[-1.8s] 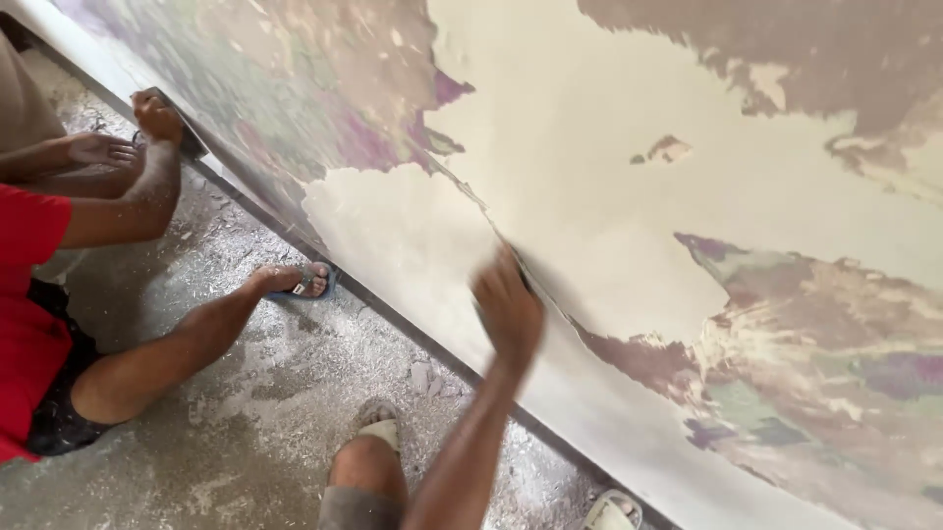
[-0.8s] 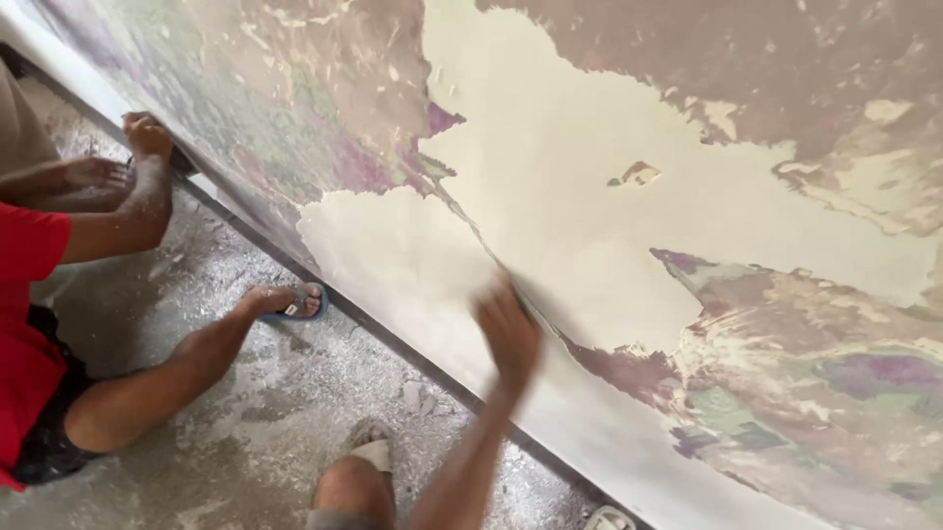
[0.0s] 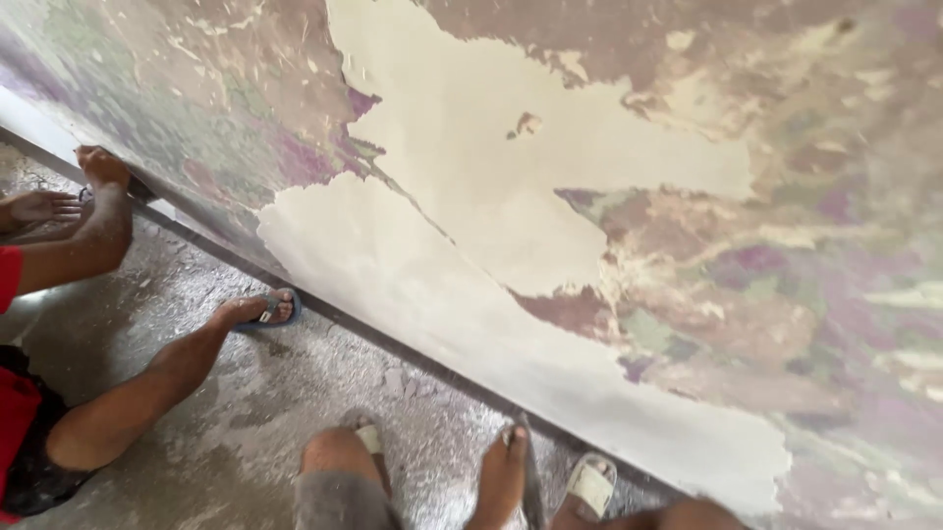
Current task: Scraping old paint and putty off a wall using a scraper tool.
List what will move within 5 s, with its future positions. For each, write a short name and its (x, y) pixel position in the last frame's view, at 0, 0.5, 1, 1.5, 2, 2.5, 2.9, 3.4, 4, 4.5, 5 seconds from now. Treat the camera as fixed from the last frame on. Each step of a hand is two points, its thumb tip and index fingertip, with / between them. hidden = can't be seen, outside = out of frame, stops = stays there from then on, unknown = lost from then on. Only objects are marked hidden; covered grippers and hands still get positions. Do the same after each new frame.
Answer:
dark flat metal scraper blade: (530, 478) (488, 480) (563, 374) (570, 334) (572, 323) (539, 300) (555, 318) (534, 306) (499, 281) (521, 280) (572, 310)
left hand: (518, 428)/(528, 439) (496, 429)/(490, 414) (565, 404)/(547, 352) (572, 365)/(562, 328) (575, 362)/(558, 321) (549, 338)/(536, 315) (555, 354)/(545, 314) (557, 349)/(541, 316) (515, 300)/(516, 303) (551, 316)/(533, 295) (572, 350)/(562, 311)
right hand: (517, 520)/(522, 495) (484, 496)/(488, 436) (570, 360)/(568, 357) (570, 321)/(574, 312) (564, 305)/(566, 293) (522, 285)/(524, 275) (547, 305)/(553, 297) (532, 297)/(533, 284) (497, 278)/(500, 263) (526, 281)/(528, 267) (571, 305)/(576, 294)

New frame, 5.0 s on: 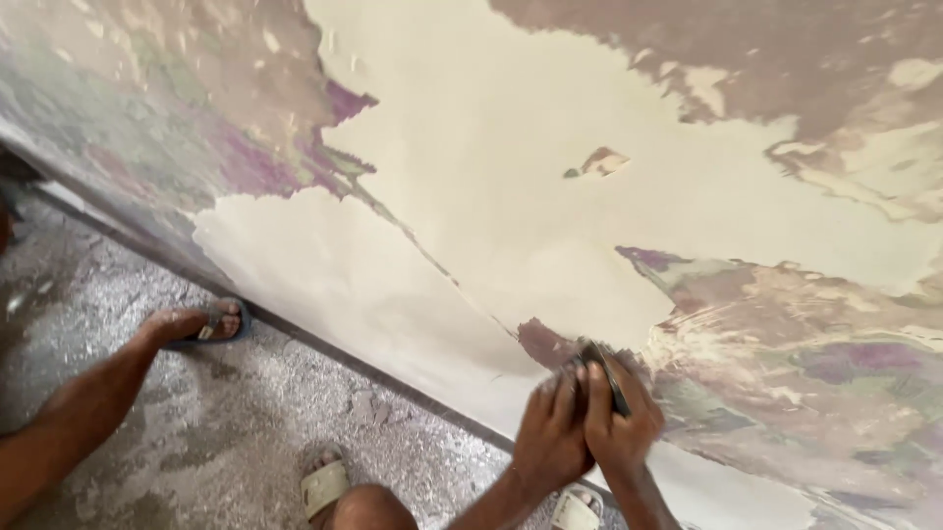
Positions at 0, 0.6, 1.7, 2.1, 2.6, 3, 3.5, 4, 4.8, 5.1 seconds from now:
dark flat metal scraper blade: (600, 378) (613, 393) (591, 386) (599, 384) (580, 366) (596, 383) (575, 368) (548, 332) (579, 462) (557, 475)
left hand: (597, 427)/(587, 379) (603, 426)/(594, 384) (595, 438)/(592, 405) (605, 439)/(600, 404) (589, 422)/(584, 393) (603, 430)/(598, 394) (587, 420)/(580, 389) (586, 408)/(572, 373) (598, 501)/(575, 437) (559, 493)/(556, 450)
right hand: (600, 374)/(606, 360) (614, 377)/(618, 364) (605, 372)/(609, 359) (613, 366)/(615, 357) (595, 357)/(596, 340) (608, 356)/(611, 343) (597, 354)/(604, 340) (557, 332)/(556, 315) (577, 441)/(577, 428) (577, 503)/(571, 467)

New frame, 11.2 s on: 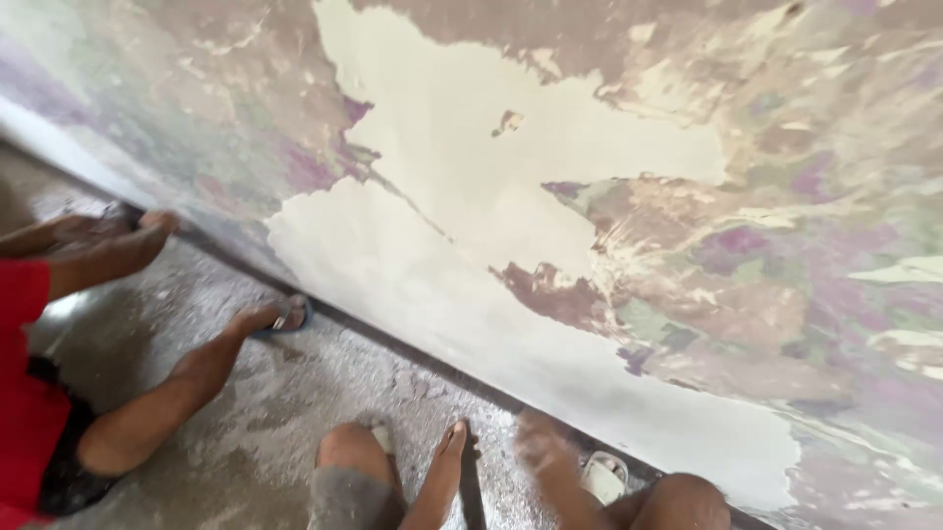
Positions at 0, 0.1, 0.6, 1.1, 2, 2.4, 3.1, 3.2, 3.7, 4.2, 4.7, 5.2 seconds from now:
dark flat metal scraper blade: (471, 483) (478, 491) (528, 448) (522, 428) (566, 391) (580, 335) (577, 339) (574, 344) (581, 320) (576, 304) stops
left hand: (460, 424)/(471, 426) (463, 426)/(459, 424) (517, 427)/(498, 387) (503, 442)/(500, 437) (484, 465)/(471, 459) (480, 457)/(467, 448) (487, 458)/(475, 455) (487, 454)/(474, 445) (480, 450)/(470, 443) (486, 450)/(476, 444) stops
right hand: outside/(496, 499) (470, 501)/(485, 455) (519, 401)/(523, 388) (545, 396)/(546, 387) (580, 379)/(559, 357) (589, 343)/(565, 313) (582, 345)/(574, 314) (594, 335)/(588, 319) (602, 331)/(603, 321) (599, 324)/(598, 313) stops

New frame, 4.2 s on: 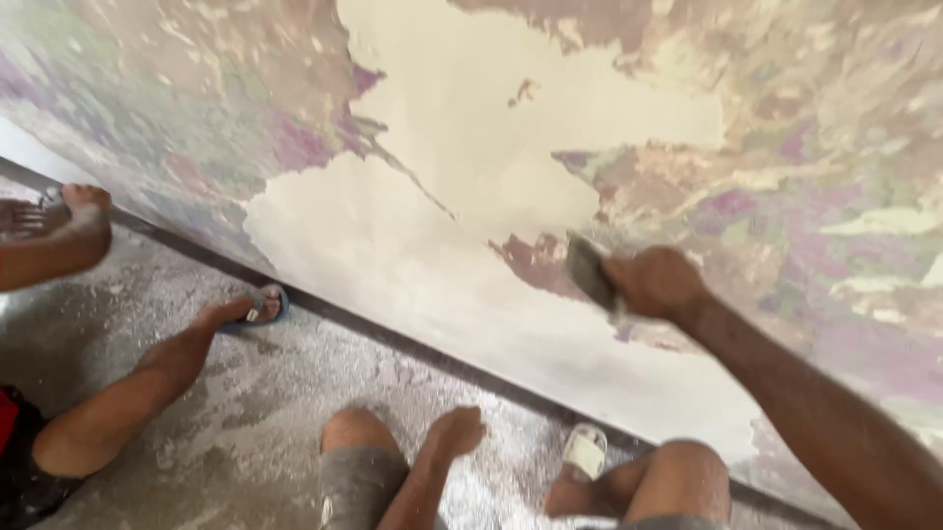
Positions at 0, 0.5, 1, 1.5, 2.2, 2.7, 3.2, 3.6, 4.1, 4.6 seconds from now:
dark flat metal scraper blade: (592, 274) (601, 271) (597, 272) (602, 270) (609, 288) (598, 282) (606, 277) (602, 297) (604, 295) (610, 288)
right hand: (613, 291)/(612, 282) (617, 286)/(618, 280) (616, 291)/(614, 282) (626, 291)/(616, 281) (629, 271)/(612, 256) (625, 273)/(609, 259) (626, 267)/(610, 251) (632, 270)/(618, 256) stops

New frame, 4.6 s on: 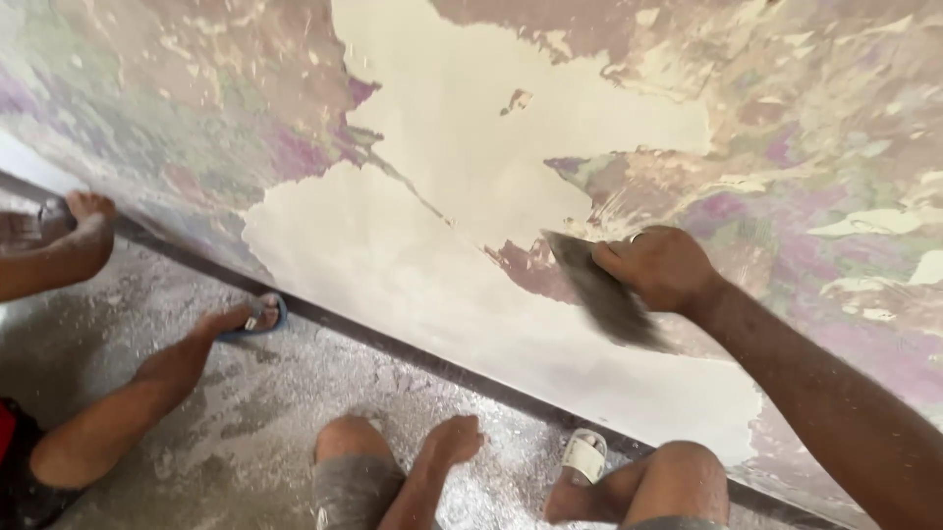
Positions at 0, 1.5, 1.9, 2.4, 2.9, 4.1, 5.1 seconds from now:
dark flat metal scraper blade: (600, 290) (601, 302) (594, 239) (588, 239) (584, 233) (690, 237) (613, 223)
right hand: (619, 266)/(609, 260) (612, 256)/(605, 246) (620, 251)/(619, 246) (614, 250)/(616, 246) (619, 243)/(617, 239) (670, 229)/(705, 209) (598, 218)/(618, 210)

